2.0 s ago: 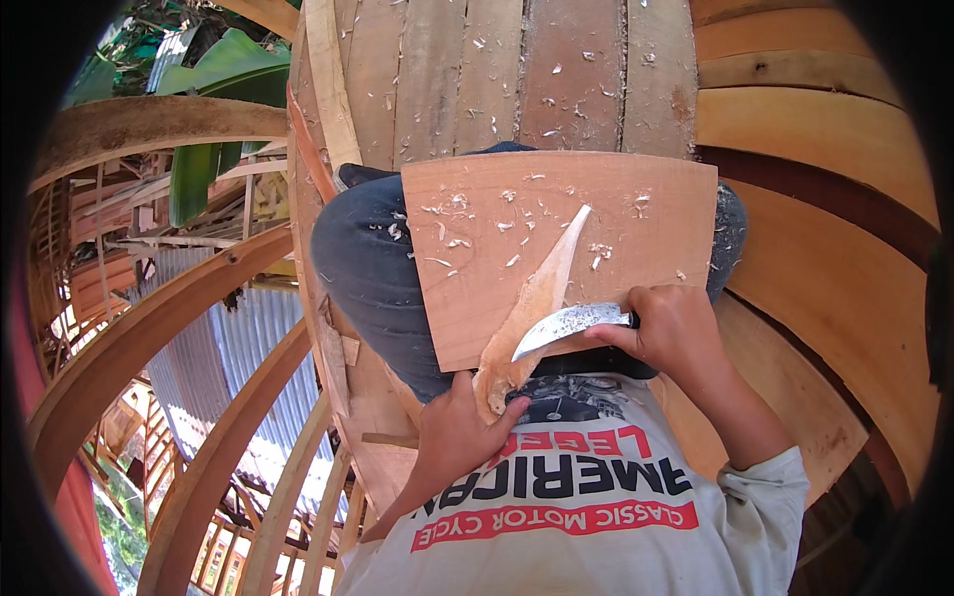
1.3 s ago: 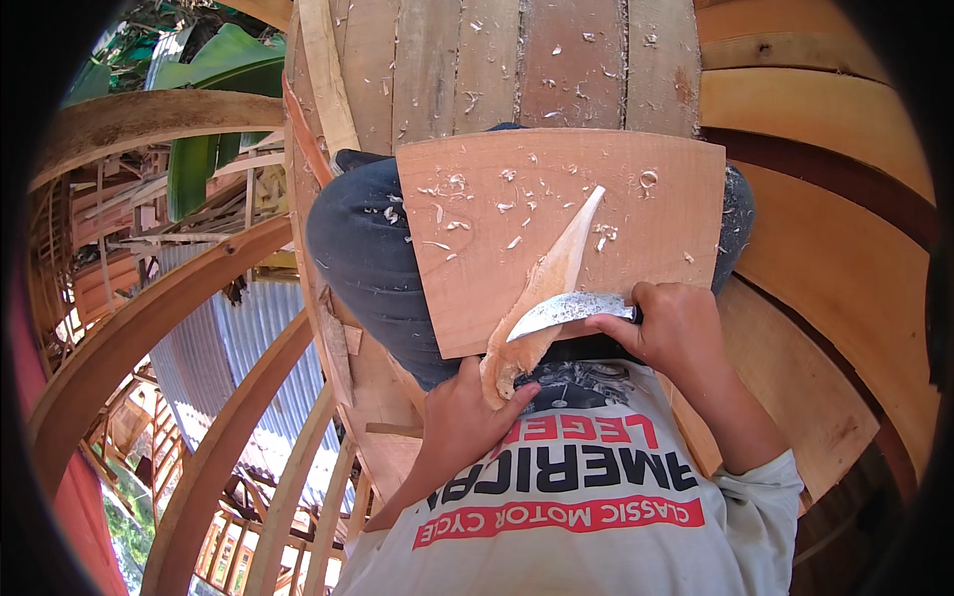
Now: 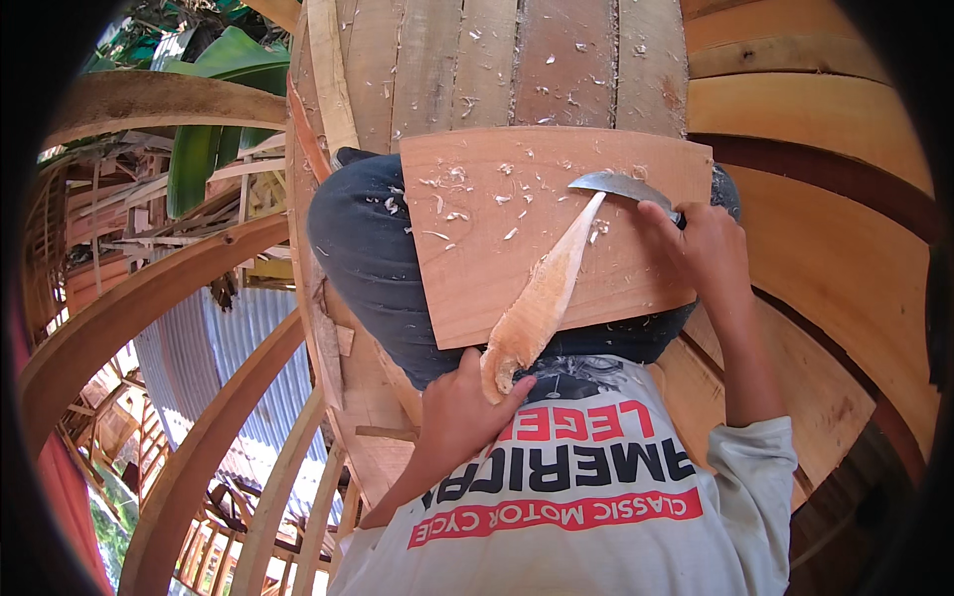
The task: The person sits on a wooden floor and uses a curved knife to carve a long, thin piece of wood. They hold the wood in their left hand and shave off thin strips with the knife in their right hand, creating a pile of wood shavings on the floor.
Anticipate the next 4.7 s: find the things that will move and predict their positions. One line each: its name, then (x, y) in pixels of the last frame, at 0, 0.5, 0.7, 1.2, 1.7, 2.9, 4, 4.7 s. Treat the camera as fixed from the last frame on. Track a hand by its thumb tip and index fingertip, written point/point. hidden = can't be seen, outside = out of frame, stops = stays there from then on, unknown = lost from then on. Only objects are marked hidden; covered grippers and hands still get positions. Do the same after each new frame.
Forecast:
curved knife with black handle: (634, 189) (609, 226) (627, 192) (575, 288) (570, 254) (665, 185) (602, 254) (671, 144)
long tapered piece of carved wood: (543, 304) (530, 305) (534, 307) (512, 321) (495, 309) (505, 316) (487, 318) (489, 318)
left hand: (530, 382)/(482, 374) (527, 385)/(481, 378) (527, 384)/(482, 377) (506, 391)/(500, 393) (468, 376)/(469, 398) (468, 380)/(473, 400) (445, 383)/(461, 406) (449, 384)/(464, 404)
right hand: (638, 212)/(683, 234) (613, 248)/(658, 258) (644, 209)/(685, 233) (588, 299)/(628, 306) (580, 276)/(625, 274) (663, 212)/(694, 242) (621, 270)/(660, 282) (668, 183)/(699, 210)

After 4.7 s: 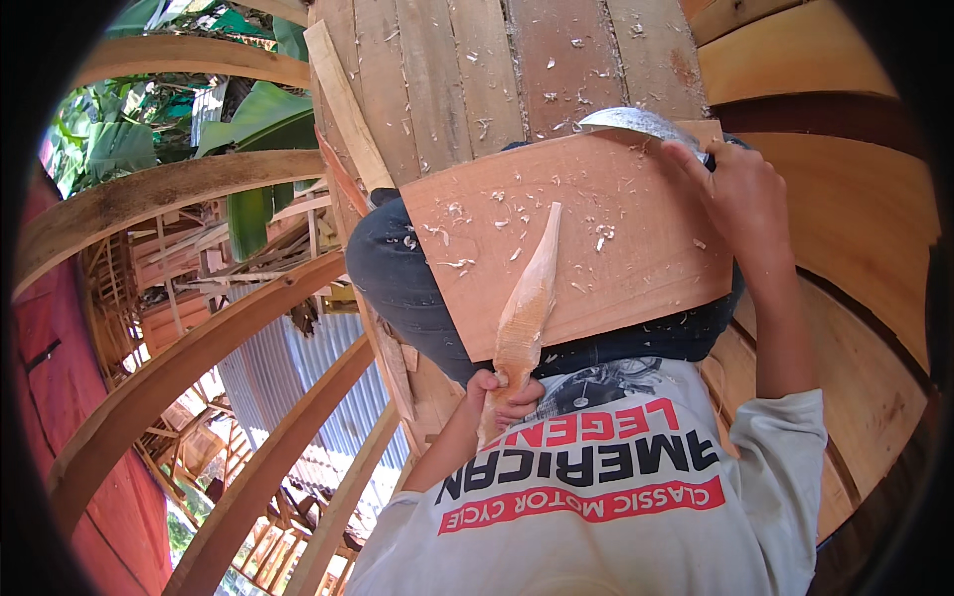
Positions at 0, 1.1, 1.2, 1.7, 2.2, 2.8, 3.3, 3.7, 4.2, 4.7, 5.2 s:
curved knife with black handle: (656, 127) (594, 216) (593, 213) (585, 274) (691, 110) (609, 233) (597, 239) (562, 279) (582, 246) (681, 136) (598, 234)
long tapered piece of carved wood: (523, 319) (521, 311) (519, 311) (523, 314) (533, 318) (542, 331) (526, 316) (523, 309) (531, 305) (543, 313) (542, 306)
left hand: (488, 380)/(507, 399) (488, 372)/(507, 392) (489, 372)/(507, 392) (491, 374)/(509, 395) (502, 372)/(517, 393) (536, 390)/(529, 401) (534, 376)/(531, 380) (519, 370)/(524, 383) (523, 367)/(527, 381) stops
right hand: (656, 168)/(705, 187) (599, 233)/(655, 236) (607, 217)/(660, 223) (596, 298)/(643, 291) (683, 143)/(720, 177) (630, 261)/(649, 266) (622, 265)/(644, 277) (578, 296)/(618, 297) (588, 270)/(633, 259) (677, 165)/(707, 187) (602, 258)/(649, 257)

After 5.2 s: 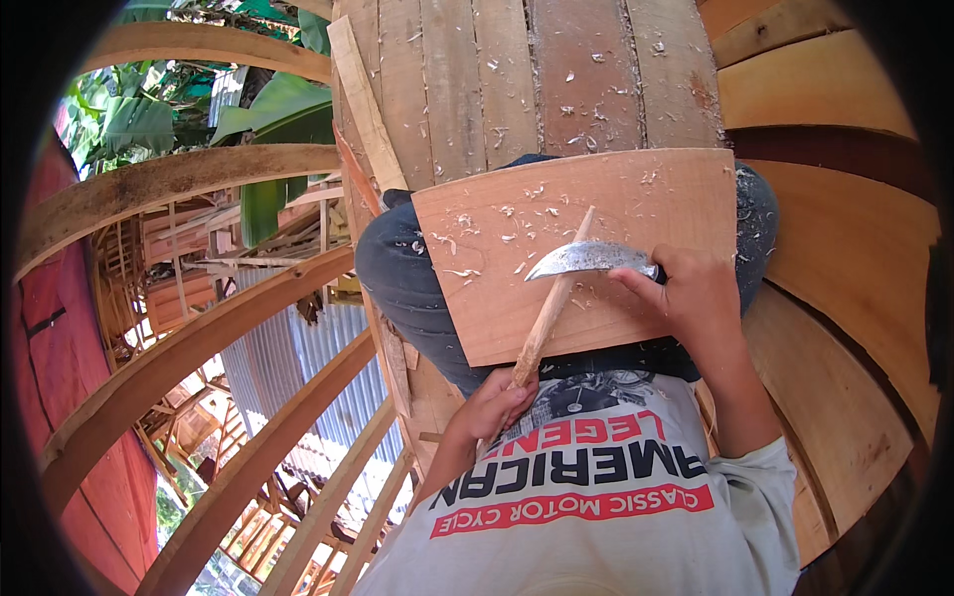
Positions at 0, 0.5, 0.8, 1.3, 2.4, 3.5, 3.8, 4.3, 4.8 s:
curved knife with black handle: (605, 256) (699, 180) (610, 293) (595, 303) (587, 298) (586, 276) (601, 245) (647, 216) (609, 264)
left hand: (523, 385)/(529, 396) (527, 390)/(526, 399) (534, 398)/(532, 380) (545, 395)/(519, 373) (529, 396)/(526, 383) (536, 392)/(536, 378) (537, 388)/(539, 378) (544, 392)/(542, 374) (543, 390)/(542, 370)
right hand: (607, 282)/(654, 282) (696, 206)/(722, 235) (617, 312)/(657, 315) (603, 321)/(652, 321) (593, 317)/(644, 315) (594, 295)/(640, 279) (602, 265)/(654, 257) (652, 240)/(692, 254) (610, 284)/(660, 279)

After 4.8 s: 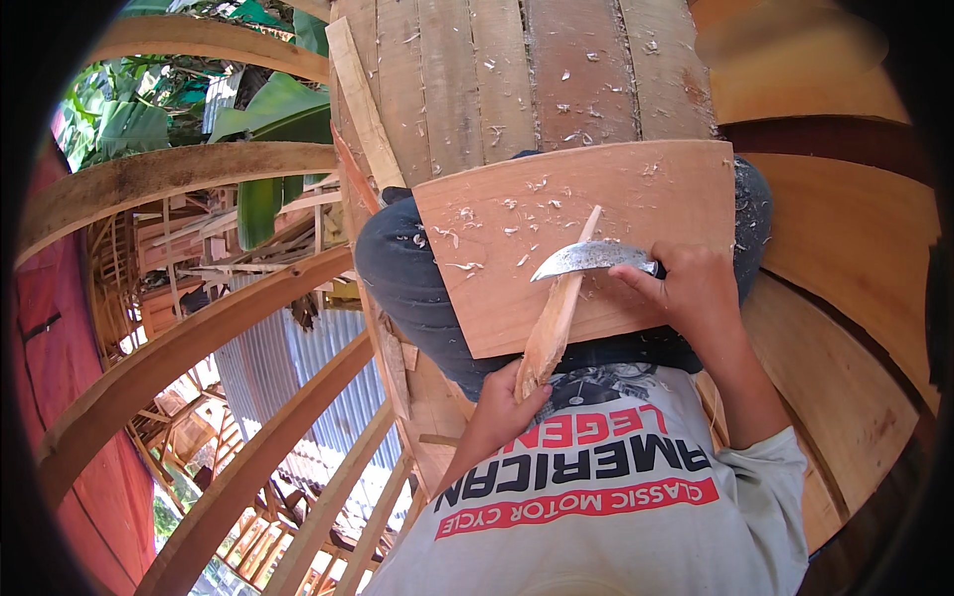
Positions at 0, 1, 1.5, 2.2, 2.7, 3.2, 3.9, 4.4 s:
curved knife with black handle: (610, 256) (607, 253) (676, 192) (600, 256) (739, 158) (601, 288) (625, 299) (607, 301)
left hand: (546, 387)/(544, 367) (541, 393)/(544, 378) (538, 395)/(544, 379) (539, 387)/(530, 391) (536, 394)/(532, 393) (539, 391)/(536, 392) (542, 400)/(549, 381) (548, 396)/(550, 374)
right hand: (612, 275)/(660, 271) (610, 271)/(660, 267) (674, 215)/(706, 231) (605, 275)/(655, 265) (725, 183)/(745, 210) (604, 304)/(653, 297) (642, 303)/(685, 307) (611, 316)/(663, 305)

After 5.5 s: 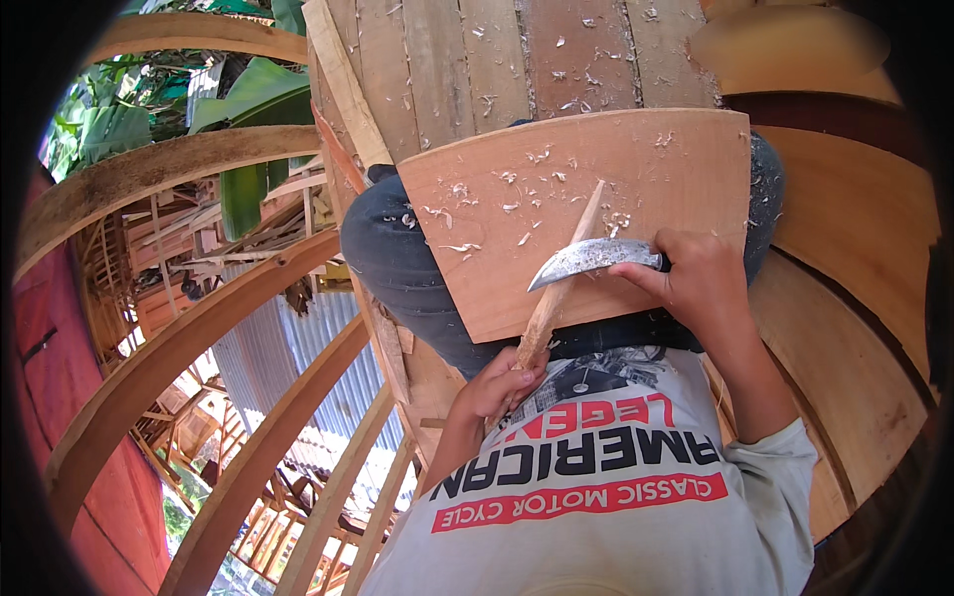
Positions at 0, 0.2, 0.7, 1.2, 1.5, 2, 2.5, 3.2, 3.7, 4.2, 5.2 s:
curved knife with black handle: (610, 252) (613, 241) (616, 224) (645, 162) (738, 146) (666, 185) (600, 245) (601, 238) (649, 162) (603, 297) (654, 150)
long tapered piece of carved wood: (550, 301) (553, 296) (552, 292) (553, 295) (580, 320) (527, 307) (525, 302) (542, 297) (570, 306) (549, 287) (544, 292)
left hand: (532, 369)/(531, 377) (534, 364)/(533, 373) (534, 360)/(537, 367) (537, 368)/(543, 367) (548, 392)/(559, 372) (544, 388)/(517, 355) (538, 377)/(520, 359) (542, 372)/(528, 351) (554, 373)/(532, 360) (541, 369)/(523, 346) (540, 375)/(524, 357)
right hand: (614, 273)/(663, 259) (618, 259)/(669, 242) (618, 243)/(674, 229) (671, 171)/(714, 182) (741, 162)/(763, 196) (675, 216)/(706, 237) (609, 270)/(654, 266) (609, 263)/(659, 238) (654, 180)/(708, 203) (610, 318)/(662, 307) (656, 171)/(712, 184)

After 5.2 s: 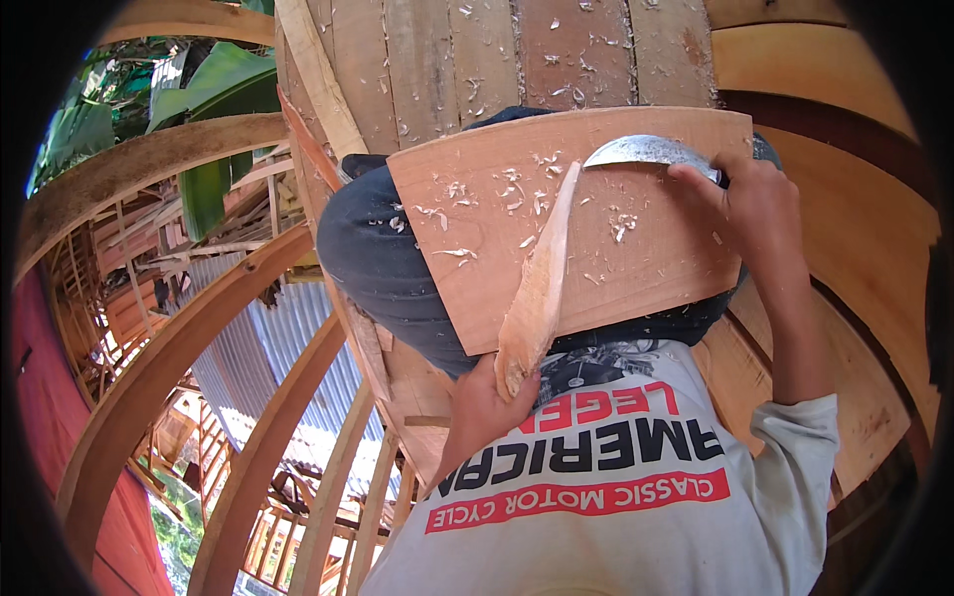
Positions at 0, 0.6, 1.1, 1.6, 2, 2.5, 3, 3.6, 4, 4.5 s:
curved knife with black handle: (665, 152) (648, 188) (676, 213) (692, 104) (708, 67) (710, 117) (789, 130) (789, 190) (807, 240) (759, 244)
long tapered piece of carved wood: (537, 294) (540, 302) (540, 305) (548, 298) (539, 298) (537, 263) (722, 199) (753, 247) (733, 229) (691, 267)
left hand: (535, 382)/(516, 361) (537, 384)/(520, 363) (535, 386)/(523, 368) (533, 377)/(521, 358) (536, 378)/(522, 359) (569, 389)/(506, 348) (725, 329)/(681, 278) (727, 386)/(689, 356) (708, 353)/(690, 297) (651, 385)/(627, 345)
right hand: (669, 176)/(720, 190) (649, 224)/(701, 219) (679, 242)/(729, 255) (689, 133)/(738, 160) (705, 97)/(749, 134) (708, 146)/(708, 188) (757, 167)/(750, 202) (759, 237)/(746, 262) (817, 269)/(761, 296) (775, 283)/(750, 250)

